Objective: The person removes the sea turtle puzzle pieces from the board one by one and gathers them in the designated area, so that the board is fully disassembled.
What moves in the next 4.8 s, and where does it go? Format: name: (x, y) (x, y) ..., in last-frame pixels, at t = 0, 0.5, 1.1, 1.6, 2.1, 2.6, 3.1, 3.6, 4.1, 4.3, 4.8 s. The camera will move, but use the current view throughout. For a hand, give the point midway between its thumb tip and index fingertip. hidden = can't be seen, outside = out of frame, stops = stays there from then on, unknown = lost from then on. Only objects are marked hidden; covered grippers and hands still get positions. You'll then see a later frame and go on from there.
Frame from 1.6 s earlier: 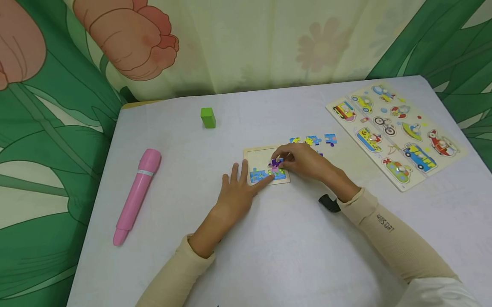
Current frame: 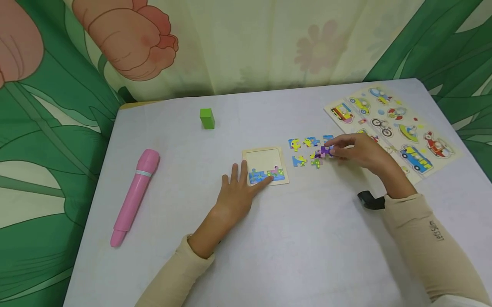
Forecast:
blue corner puzzle piece: (255, 177) (255, 177) (255, 177) (255, 177) (255, 177) (254, 177) (255, 176) (255, 176) (254, 175) (255, 175) (272, 169)
right hand: (331, 148) (339, 153) (335, 151) (286, 160) (258, 171) (257, 172) (257, 171) (257, 171) (257, 169) (257, 169) (278, 161)

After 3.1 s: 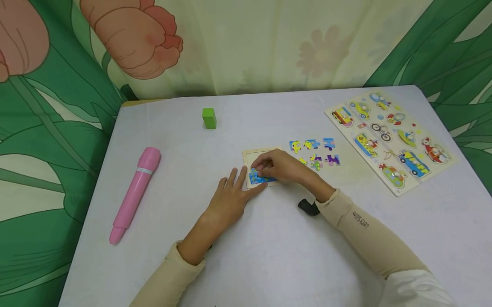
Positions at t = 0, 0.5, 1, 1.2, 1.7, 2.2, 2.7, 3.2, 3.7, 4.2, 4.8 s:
blue corner puzzle piece: (255, 177) (256, 177) (255, 176) (255, 176) (273, 170) (303, 181) stops
right hand: (258, 172) (257, 171) (258, 169) (258, 169) (279, 162) (309, 174) (308, 176) (299, 172) (269, 173) (271, 177) (272, 176)

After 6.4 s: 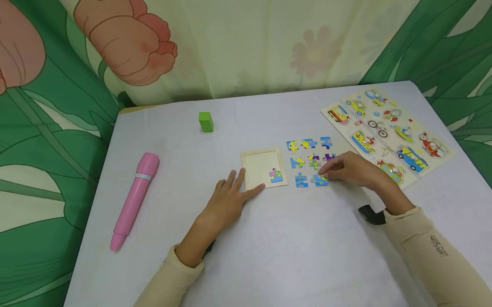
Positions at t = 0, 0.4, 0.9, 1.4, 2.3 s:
blue, green and pink corner puzzle piece: (276, 176) (276, 176) (276, 176) (276, 176) (304, 166)
right hand: (326, 176) (323, 171) (285, 170) (277, 175) (310, 160)

